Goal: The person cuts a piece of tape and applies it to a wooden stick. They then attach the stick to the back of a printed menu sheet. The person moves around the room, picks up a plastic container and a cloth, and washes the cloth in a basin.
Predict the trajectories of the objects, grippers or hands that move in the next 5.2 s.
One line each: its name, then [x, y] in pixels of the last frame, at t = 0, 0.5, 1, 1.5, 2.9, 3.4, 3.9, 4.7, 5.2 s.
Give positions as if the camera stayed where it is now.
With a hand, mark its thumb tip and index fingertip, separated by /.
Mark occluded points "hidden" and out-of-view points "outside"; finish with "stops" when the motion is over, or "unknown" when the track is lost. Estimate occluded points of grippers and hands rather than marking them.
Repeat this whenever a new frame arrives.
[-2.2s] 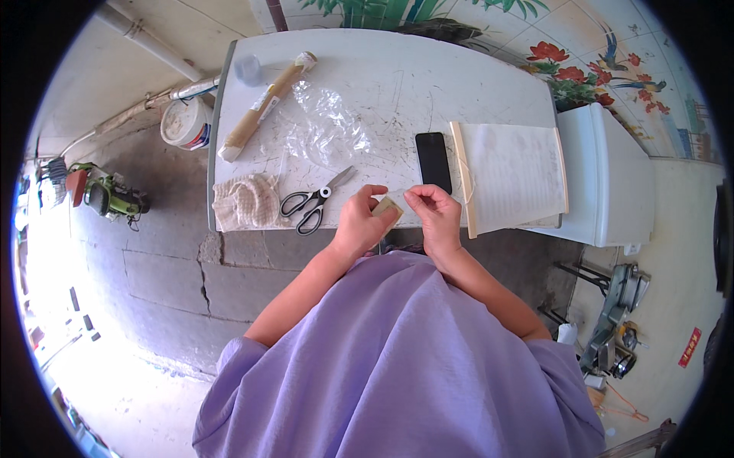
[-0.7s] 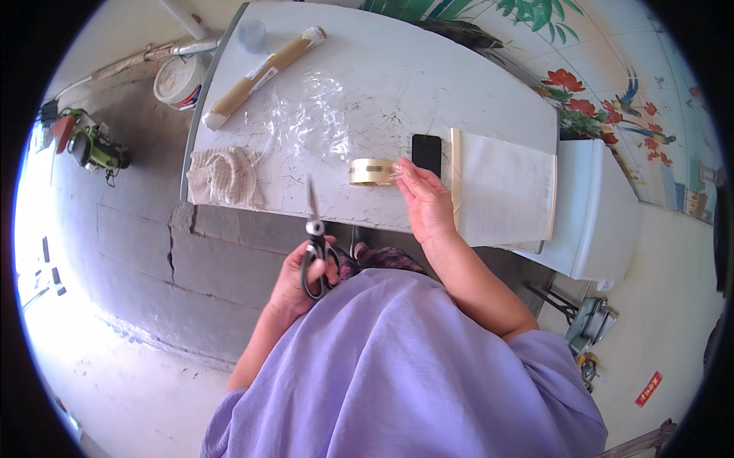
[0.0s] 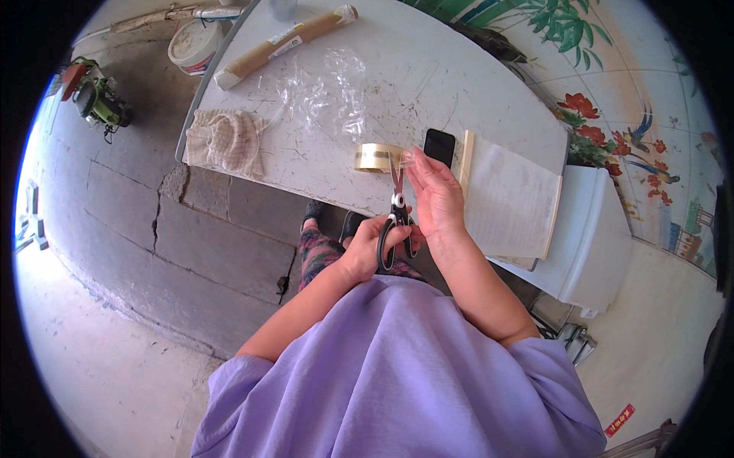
roll of clear tape: [378, 158] [376, 160] [370, 157] [370, 157] [385, 158] [378, 148] [369, 136] stops
black-handled scissors: [397, 214] [402, 205] [398, 206] [368, 207] [332, 164] [323, 143] stops
small piece of clear tape: hidden hidden [411, 153] [410, 132] [415, 109] [420, 108] [454, 179] [466, 196] [460, 193]
left hand: [407, 226]/[415, 220] [414, 218]/[417, 225] [410, 219]/[415, 218] [378, 218]/[385, 210] [293, 160]/[311, 180] [334, 200]/[342, 203] [441, 164]/[438, 164] [459, 180]/[463, 179] [457, 178]/[462, 176]
right hand: [423, 159]/[418, 153] [421, 163]/[419, 157] [425, 159]/[421, 153] [403, 160]/[414, 136] [382, 164]/[423, 116] [394, 147]/[424, 120] [473, 188]/[461, 183] [474, 204]/[470, 205] [465, 201]/[461, 201]

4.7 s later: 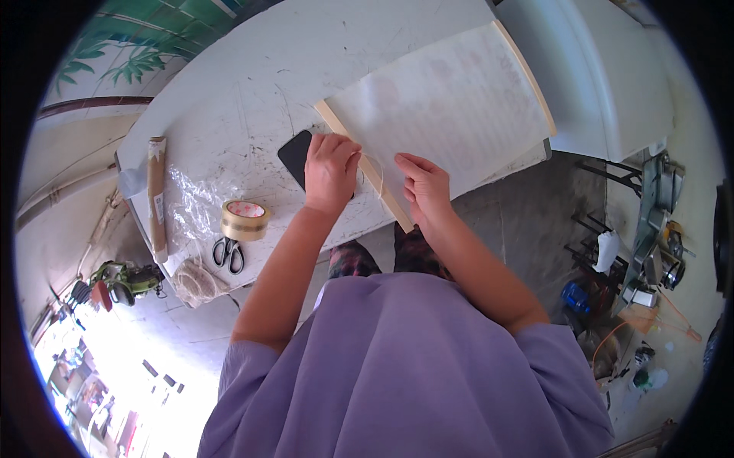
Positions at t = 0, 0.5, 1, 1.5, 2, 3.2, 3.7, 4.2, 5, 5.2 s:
left hand: [355, 156]/[356, 152] [361, 147]/[362, 143] [373, 158]/[369, 145] [372, 162]/[369, 145] [372, 165]/[367, 144] [380, 206]/[384, 181] [380, 206]/[386, 179] [378, 209]/[394, 162] [383, 224]/[390, 199] [381, 240]/[387, 222]
right hand: [398, 159]/[399, 158] [390, 159]/[392, 158] [388, 159]/[391, 157] [390, 164]/[391, 157] [401, 167]/[398, 157] [389, 186]/[383, 162] [405, 176]/[397, 154] [411, 175]/[397, 148] [527, 115]/[535, 103] [528, 110]/[536, 102]

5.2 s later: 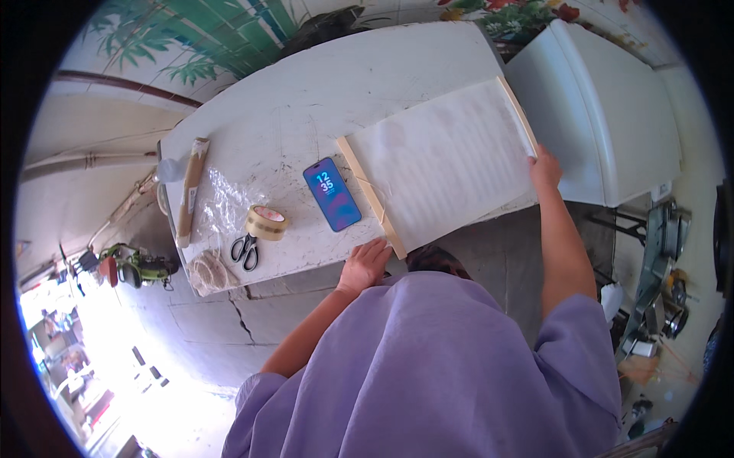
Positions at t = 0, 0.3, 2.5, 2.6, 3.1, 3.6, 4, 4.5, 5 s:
printed menu scroll with wooden sticks: [443, 161] [447, 163] outside outside outside outside outside [404, 7] [430, 4]
left hand: [381, 262]/[389, 247] [382, 259]/[386, 246] [337, 173]/[351, 129] [310, 149]/[330, 107] [317, 135]/[327, 97] [356, 201]/[372, 153] [387, 227]/[401, 176] [399, 190]/[391, 157] [407, 168]/[402, 143]

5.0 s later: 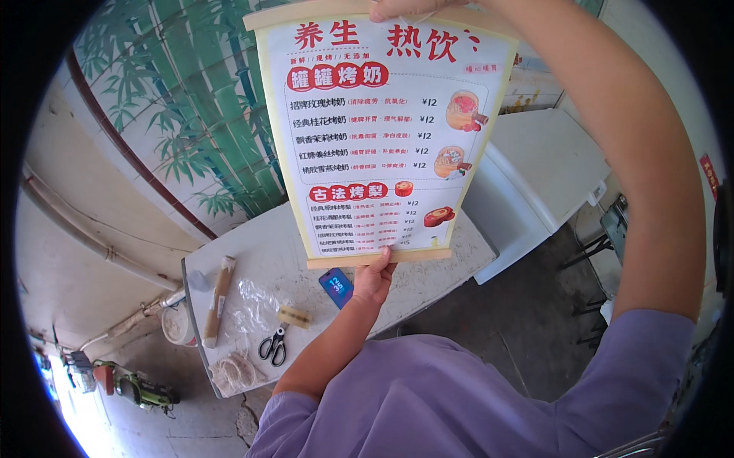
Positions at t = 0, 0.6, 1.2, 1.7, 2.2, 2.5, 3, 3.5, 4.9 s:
printed menu scroll with wooden sticks: [378, 147] [391, 172] [405, 224] [389, 236] [391, 245] [386, 248] [387, 246] [387, 246] [384, 238]
left hand: [387, 249]/[379, 237] [405, 272]/[402, 264] [417, 299]/[414, 298] [417, 302]/[420, 305] [405, 322]/[404, 312] [394, 319]/[390, 308] [386, 312]/[390, 302] [390, 308]/[388, 300] [386, 292]/[389, 278]
right hand: [361, 27]/[310, 17] [387, 59]/[375, 43] [394, 147]/[387, 139] [362, 175]/[356, 172] [380, 209]/[376, 206] [439, 293]/[439, 284] [449, 285]/[444, 281] [442, 287]/[440, 279] [432, 267]/[427, 264]

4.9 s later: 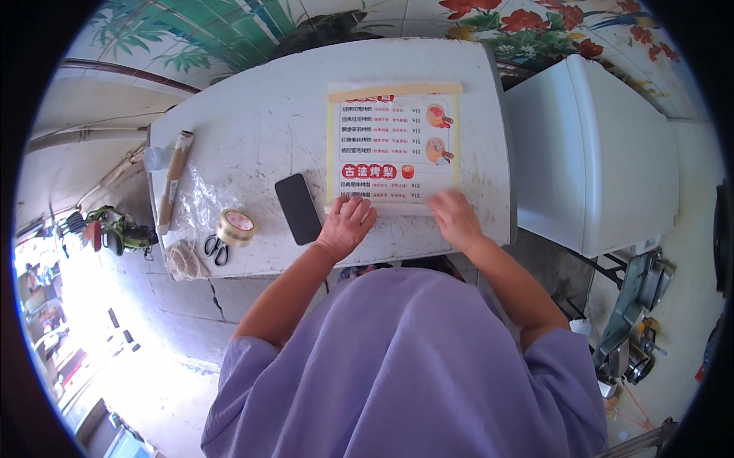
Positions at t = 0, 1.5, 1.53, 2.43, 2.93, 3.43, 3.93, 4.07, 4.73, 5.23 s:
printed menu scroll with wooden sticks: [393, 149] [391, 124] [391, 124] [385, 112] [395, 133] [421, 162] [413, 251] [407, 297] [393, 362] [392, 311]
left hand: [362, 223]/[373, 210] [375, 181]/[384, 165] [375, 183]/[384, 167] [381, 152]/[383, 141] [379, 171]/[384, 160] [407, 179]/[391, 153] [399, 216]/[371, 185] [393, 234]/[358, 207] [385, 260]/[362, 222] [377, 242]/[358, 211]
right hand: [436, 214]/[433, 207] [437, 177]/[437, 173] [436, 179]/[436, 175] [433, 147]/[430, 138] [437, 174]/[435, 162] [453, 163]/[464, 146] [436, 204]/[466, 182] [463, 194]/[474, 177] [493, 222]/[461, 135] [422, 250]/[442, 219]

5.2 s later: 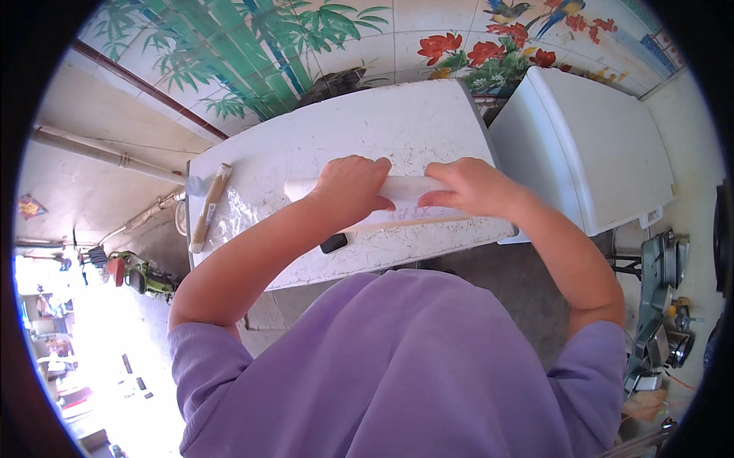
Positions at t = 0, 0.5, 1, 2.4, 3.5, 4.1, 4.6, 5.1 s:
roll of clear tape: [266, 228] [266, 228] [266, 228] [266, 228] [255, 235] [276, 252] [285, 268] [284, 264]
black-handled scissors: [249, 255] [249, 255] [249, 255] [249, 255] [252, 252] [255, 260] [268, 279] [267, 290]
printed menu scroll with wooden sticks: [401, 192] [417, 186] [424, 192] [436, 216] [420, 212] stops
left hand: [391, 209]/[374, 186] [407, 207]/[381, 181] [417, 223]/[388, 206] [429, 238]/[412, 229] [266, 260]/[260, 250] [270, 269]/[264, 253] [280, 284]/[274, 276] [281, 297]/[277, 289]
right hand: [427, 207]/[438, 184] [446, 205]/[456, 187] [442, 207]/[458, 189] [449, 216]/[446, 200] [271, 246]/[281, 220] [283, 253]/[291, 233] [294, 261]/[294, 256] [294, 266]/[294, 263]

